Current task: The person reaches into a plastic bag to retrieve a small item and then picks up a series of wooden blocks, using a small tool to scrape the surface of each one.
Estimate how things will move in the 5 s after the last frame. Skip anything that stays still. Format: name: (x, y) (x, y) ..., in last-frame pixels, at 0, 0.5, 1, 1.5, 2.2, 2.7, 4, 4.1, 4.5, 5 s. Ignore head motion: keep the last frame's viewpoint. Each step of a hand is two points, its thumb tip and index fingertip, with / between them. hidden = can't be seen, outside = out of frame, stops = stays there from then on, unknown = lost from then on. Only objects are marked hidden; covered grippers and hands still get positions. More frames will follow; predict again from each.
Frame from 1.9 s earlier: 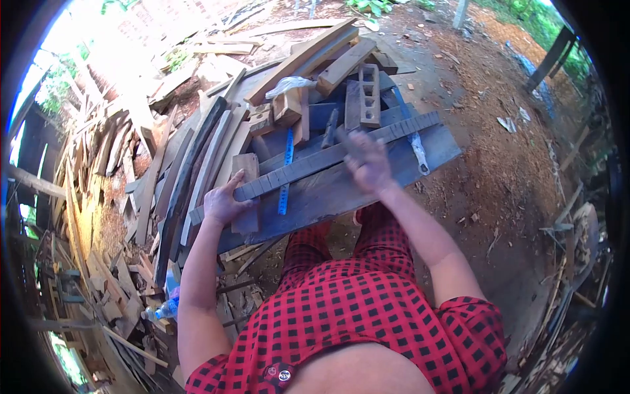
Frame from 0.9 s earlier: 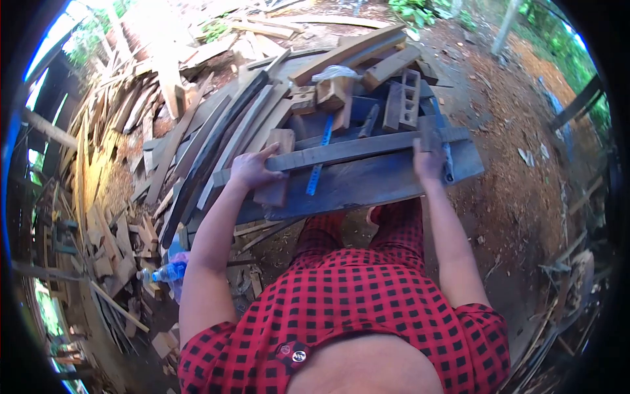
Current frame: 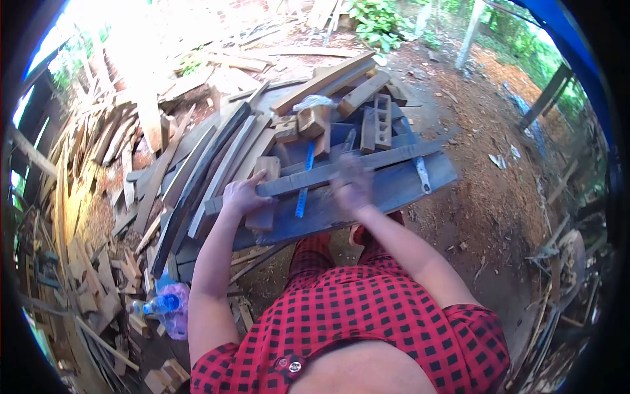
long dark wooden beam: (325, 174) (332, 173) (347, 168) (345, 170) (315, 174) (303, 178) (336, 169) stops
dark sanding block: (346, 167) (351, 168) (229, 204) (385, 158) (417, 147) (329, 166) (347, 165) (380, 149) (333, 176) (417, 135)
left hand: (275, 202)/(265, 172) (235, 216)/(222, 192) (231, 203)/(199, 184) (237, 213)/(221, 189) (281, 193)/(278, 168) (283, 201)/(275, 175) (289, 198)/(283, 178) stops
right hand: (336, 177)/(344, 159) (342, 181)/(352, 159) (233, 226)/(222, 203) (371, 169)/(382, 149) (412, 142)/(423, 140) (329, 177)/(328, 158) (345, 175)/(344, 155) (376, 158)/(380, 141) (341, 188)/(337, 172) (413, 142)/(421, 143)

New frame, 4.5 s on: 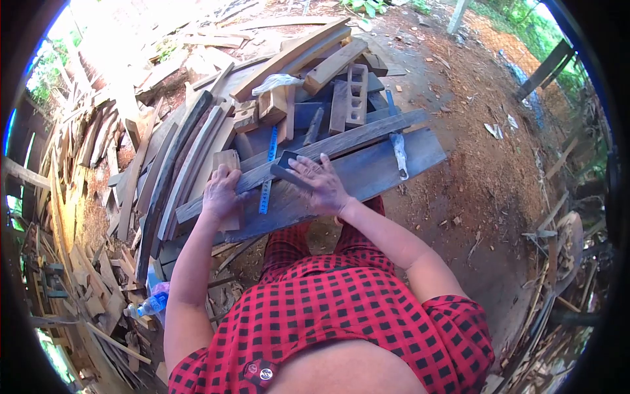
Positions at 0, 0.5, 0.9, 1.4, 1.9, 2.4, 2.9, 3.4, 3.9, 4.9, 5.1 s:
long dark wooden beam: (305, 156) (299, 160) (278, 170) (262, 179) (254, 182) (273, 171) (269, 172) (202, 157) (192, 177) (203, 165) (203, 165)
short pale wooden stick: (185, 169) (185, 169) (185, 169) (185, 169) (185, 169) (185, 169) (185, 169) (185, 169) (185, 169) (188, 151) (258, 174)
dark sanding block: (291, 171) (395, 112) (325, 145) (217, 199) (252, 177) (321, 188) (323, 187) (324, 187) (323, 188) (330, 179) (334, 163)
left hand: (251, 194)/(239, 179) (249, 194)/(240, 178) (246, 197)/(235, 170) (181, 219)/(179, 209) (184, 220)/(179, 209) (246, 196)/(235, 175) (239, 198)/(225, 182) (191, 218)/(175, 211) (197, 215)/(182, 212) (164, 236)/(168, 238) (206, 247)/(207, 244)
right hand: (301, 184)/(295, 167) (390, 121)/(401, 120) (323, 156)/(324, 135) (223, 211)/(218, 191) (258, 193)/(253, 171) (320, 200)/(322, 179) (323, 201)/(319, 183) (322, 200)/(319, 183) (322, 200)/(319, 183) (328, 195)/(330, 179) (328, 178)/(332, 164)

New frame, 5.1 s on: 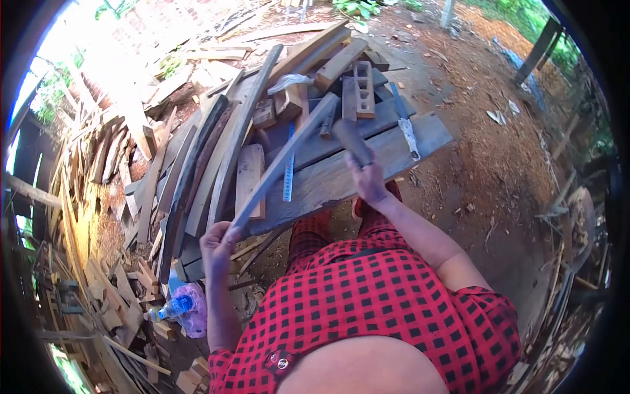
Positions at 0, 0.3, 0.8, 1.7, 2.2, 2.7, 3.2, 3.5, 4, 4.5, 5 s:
short pale wooden stick: (281, 163) (327, 178) (310, 181) (311, 184) (310, 187) (310, 189) (312, 186) (315, 187) (313, 189) (282, 190) (149, 164)
dark sanding block: (352, 143) (293, 210) (337, 150) (313, 177) (382, 134) (270, 217) (353, 148) (283, 214) (309, 188) (394, 141) (323, 177)
left hand: (236, 229)/(236, 227) (279, 222)/(281, 220) (229, 217)/(261, 211) (254, 225)/(253, 213) (264, 228)/(251, 211) (259, 240)/(235, 209) (247, 226)/(262, 231) (252, 229)/(265, 235) (248, 226)/(266, 232) (210, 235)/(219, 232) (123, 209)/(131, 208)
right hand: (349, 157)/(351, 144) (304, 222)/(293, 205) (338, 163)/(343, 146) (310, 187)/(304, 169) (374, 148)/(380, 138) (278, 231)/(264, 211) (348, 163)/(353, 144) (294, 230)/(275, 213) (309, 199)/(299, 177) (386, 163)/(389, 149) (325, 190)/(319, 173)

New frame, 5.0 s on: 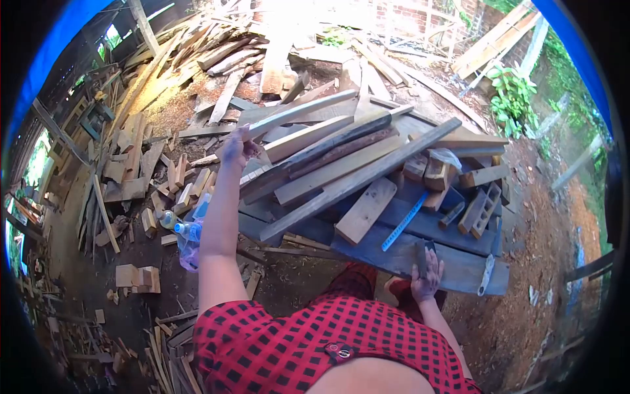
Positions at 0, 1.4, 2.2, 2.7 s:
short pale wooden stick: (298, 111) (302, 125) stops
dark sanding block: (423, 257) (427, 252) (439, 289) (424, 249)
left hand: (244, 123)/(250, 129) (256, 195)/(243, 184) (426, 298)/(441, 277) (412, 258)/(427, 240)
right hand: (416, 267)/(424, 251) (419, 264)/(429, 250) (437, 289)/(433, 285) (426, 348)/(426, 352)

